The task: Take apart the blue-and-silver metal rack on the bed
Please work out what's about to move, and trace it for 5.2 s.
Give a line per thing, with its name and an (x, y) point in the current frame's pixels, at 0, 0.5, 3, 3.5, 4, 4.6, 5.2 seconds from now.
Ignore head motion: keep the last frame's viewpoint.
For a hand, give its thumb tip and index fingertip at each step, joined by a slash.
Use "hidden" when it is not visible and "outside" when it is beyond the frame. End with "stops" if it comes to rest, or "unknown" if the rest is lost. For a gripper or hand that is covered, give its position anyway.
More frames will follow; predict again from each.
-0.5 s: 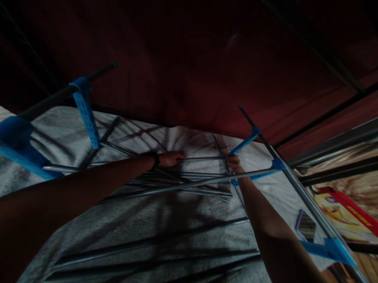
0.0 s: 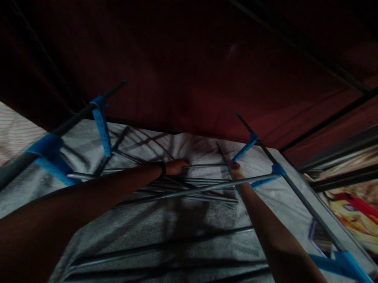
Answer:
thin silver metal rod: (174, 167) (176, 170) (187, 161) (190, 165) stops

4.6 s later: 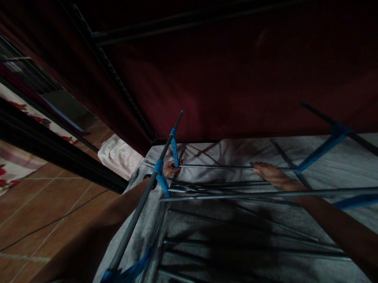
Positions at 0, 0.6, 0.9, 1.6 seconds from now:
right hand: (255, 170)/(253, 172) (253, 171)/(250, 170) (253, 172)/(251, 169) (243, 171)/(244, 171)

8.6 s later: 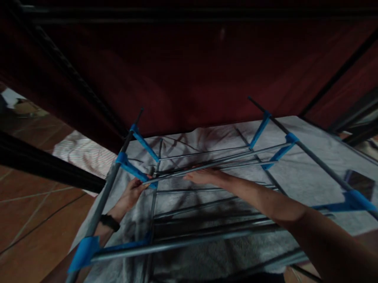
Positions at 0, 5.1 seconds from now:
thin silver metal rod: (210, 171) (210, 180)

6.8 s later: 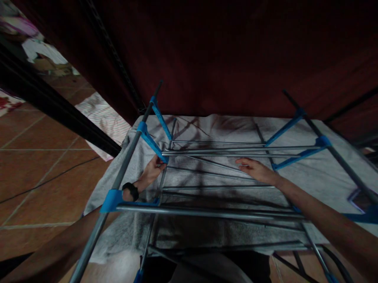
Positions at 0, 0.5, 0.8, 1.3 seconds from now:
right hand: (241, 167)/(235, 164) (222, 169)/(214, 168) (230, 171)/(219, 169) (230, 170)/(220, 168)

